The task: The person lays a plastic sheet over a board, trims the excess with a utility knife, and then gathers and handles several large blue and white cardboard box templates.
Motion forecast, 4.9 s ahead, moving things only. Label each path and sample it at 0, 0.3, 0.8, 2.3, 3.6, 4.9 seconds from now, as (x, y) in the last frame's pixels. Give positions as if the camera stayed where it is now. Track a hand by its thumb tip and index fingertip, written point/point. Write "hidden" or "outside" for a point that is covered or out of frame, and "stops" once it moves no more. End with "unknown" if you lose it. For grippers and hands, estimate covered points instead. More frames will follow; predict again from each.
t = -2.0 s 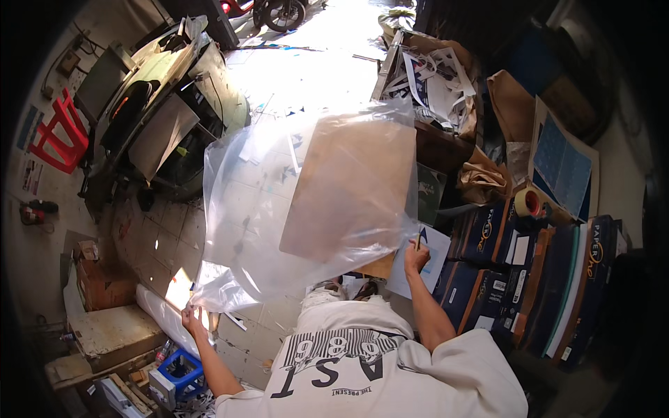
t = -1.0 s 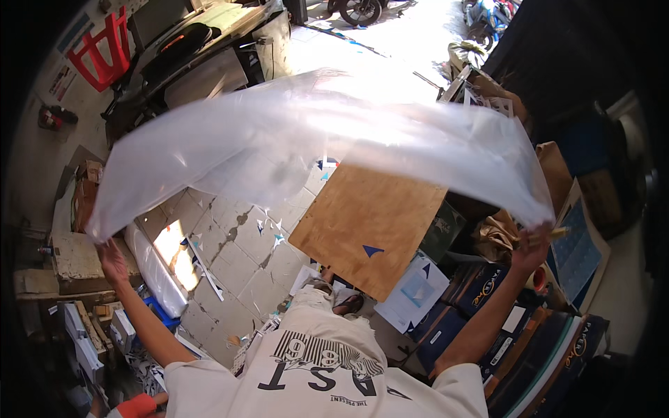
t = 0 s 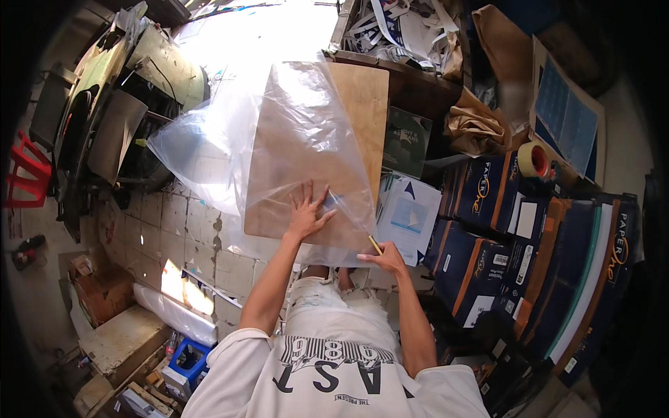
clear plastic sheet: (277, 157) (281, 173) (285, 191) (289, 185) (284, 184) (283, 173)
yellow utility knife: (375, 246) (374, 218) (387, 228) (385, 243) (384, 236) (314, 116)
left hand: (334, 214)/(328, 186) (343, 225)/(348, 206) (361, 239)/(358, 222) (373, 234)/(359, 222) (372, 236)/(351, 200) (368, 244)/(357, 209)
right hand: (361, 256)/(364, 254) (355, 220)/(357, 223) (368, 229)/(370, 232) (388, 245)/(388, 238) (387, 239)/(388, 232) (315, 117)/(315, 116)

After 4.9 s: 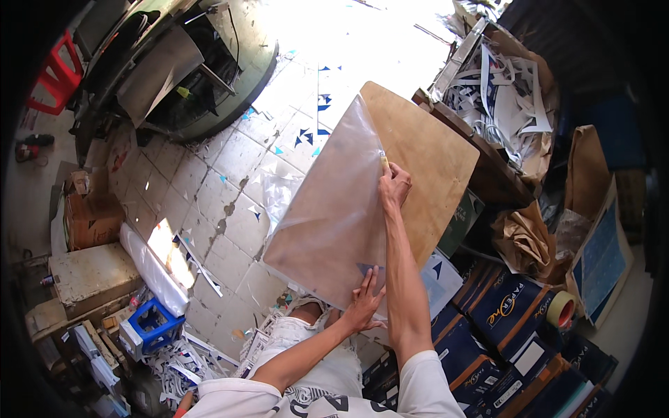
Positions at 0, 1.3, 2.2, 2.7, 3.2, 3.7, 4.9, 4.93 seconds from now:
clear plastic sheet: (326, 209) (355, 196) (367, 184) (366, 181) (366, 179) (369, 181) (377, 172) (378, 172)
yellow utility knife: (386, 165) (386, 271) (388, 271) (398, 264) (428, 183) (431, 197) (458, 146) (458, 142)
left hand: (382, 316)/(387, 282) (363, 89)/(356, 92) (388, 243)/(400, 222) unknown
right hand: (388, 167)/(387, 165) (386, 271)/(383, 268) (388, 272)/(388, 270) (399, 267)/(401, 265) (428, 184)/(429, 185) (430, 196)/(429, 196) (457, 148)/(454, 147) (456, 144)/(454, 144)

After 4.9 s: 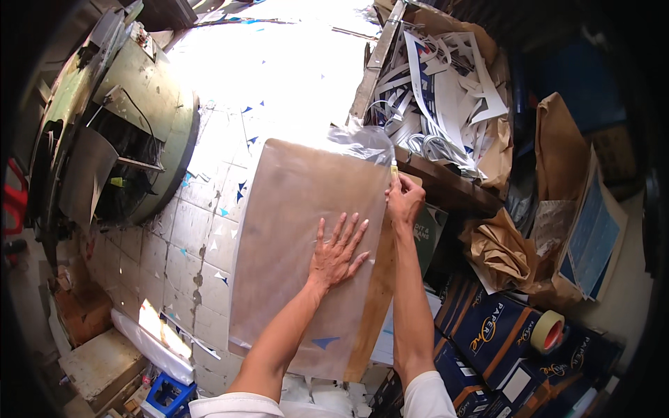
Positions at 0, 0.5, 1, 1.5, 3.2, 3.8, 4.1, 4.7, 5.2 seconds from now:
clear plastic sheet: (308, 242) (306, 242) (308, 241) (311, 240) hidden outside outside (181, 400) outside
yellow utility knife: (395, 173) (393, 171) (396, 173) (474, 69) hidden hidden hidden hidden outside
right hand: (393, 178)/(392, 176) (396, 174)/(398, 170) (396, 177)/(397, 173) (466, 71)/(466, 83) unknown

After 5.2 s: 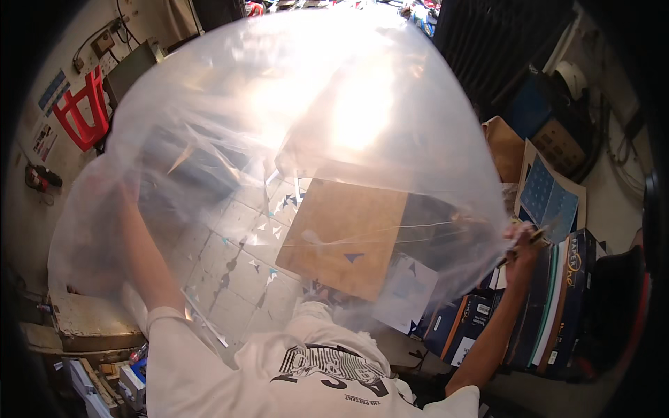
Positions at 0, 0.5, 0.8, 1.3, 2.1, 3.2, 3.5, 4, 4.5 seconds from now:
clear plastic sheet: (298, 167) (294, 250) (273, 245) (281, 131) (282, 225) (319, 233) stops
yellow utility knife: (531, 239) (416, 322) (390, 253) (552, 215) (397, 285) (385, 291) (381, 310) (376, 306) (377, 306)
left hand: (135, 163)/(140, 158) (153, 284)/(152, 279) (158, 200)/(163, 193) (143, 114)/(151, 100) (176, 234)/(169, 233) (363, 289)/(366, 277) (359, 290)/(364, 278) stops
right hand: (530, 233)/(528, 233) (397, 324)/(400, 332) (366, 249)/(369, 250) (528, 185)/(528, 188) (390, 283)/(395, 286) (379, 290)/(382, 292) (383, 307)/(378, 309) (381, 312)/(383, 305) (379, 313)/(381, 305)

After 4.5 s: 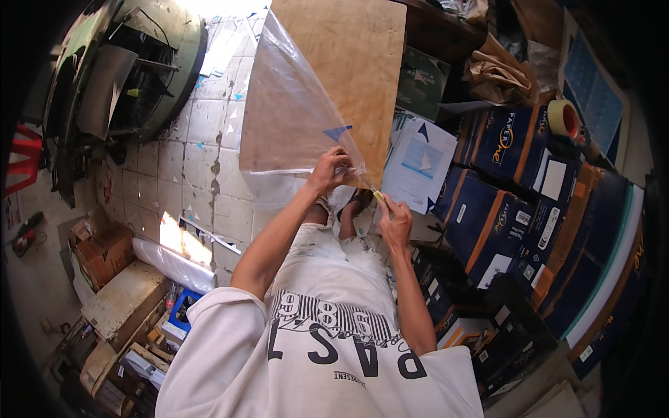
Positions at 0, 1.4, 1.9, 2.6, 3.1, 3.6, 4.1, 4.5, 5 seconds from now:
clear plastic sheet: (280, 120) (285, 119) (283, 120) (278, 118) (274, 112) (273, 113) (276, 85) (235, 94) (201, 119)
yellow utility knife: (378, 195) (372, 182) (375, 182) (350, 127) (315, 55) (314, 66) (329, 125) (283, 140) (257, 209)
left hand: (352, 171)/(350, 165) (360, 169)/(351, 141) (356, 171)/(346, 136) (356, 169)/(333, 124) (359, 176)/(337, 126) (361, 179)/(340, 139) (277, 31)/(282, 52) (200, 59)/(201, 64) (153, 109)/(154, 115)
right hand: (382, 204)/(384, 194) (375, 188)/(376, 184) (380, 188)/(381, 182) (355, 132)/(356, 127) (317, 59)/(320, 56) (308, 69)/(318, 69) (316, 127)/(322, 133) (280, 149)/(290, 154) (267, 218)/(270, 212)

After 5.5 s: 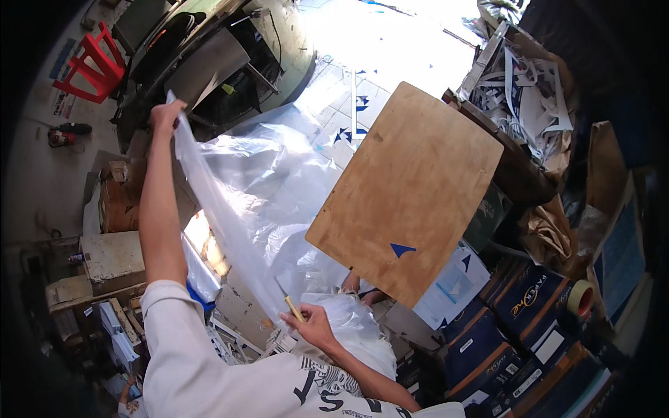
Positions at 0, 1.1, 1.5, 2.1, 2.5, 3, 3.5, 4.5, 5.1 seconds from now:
clear plastic sheet: (256, 214) (352, 211) (353, 212) (352, 207) (351, 211) (347, 213) (348, 209) (352, 208) (351, 205)
yellow utility knife: (293, 307) (410, 262) (411, 260) (411, 255) (411, 255) (410, 249) (407, 235) (410, 212) (397, 128)
left hand: (191, 102)/(185, 109) (397, 229)/(400, 205) (399, 246)/(393, 203) (399, 257)/(388, 194) (400, 257)/(386, 192) (400, 258)/(386, 192) (399, 255)/(387, 192) (406, 251)/(390, 188) (406, 257)/(393, 192)
right hand: (287, 311)/(294, 316) (408, 265)/(412, 264) (412, 264)/(413, 265) (412, 260)/(414, 258) (410, 259)/(412, 258) (413, 254)/(414, 253) (407, 241)/(409, 240) (410, 214)/(412, 215) (400, 131)/(401, 138)

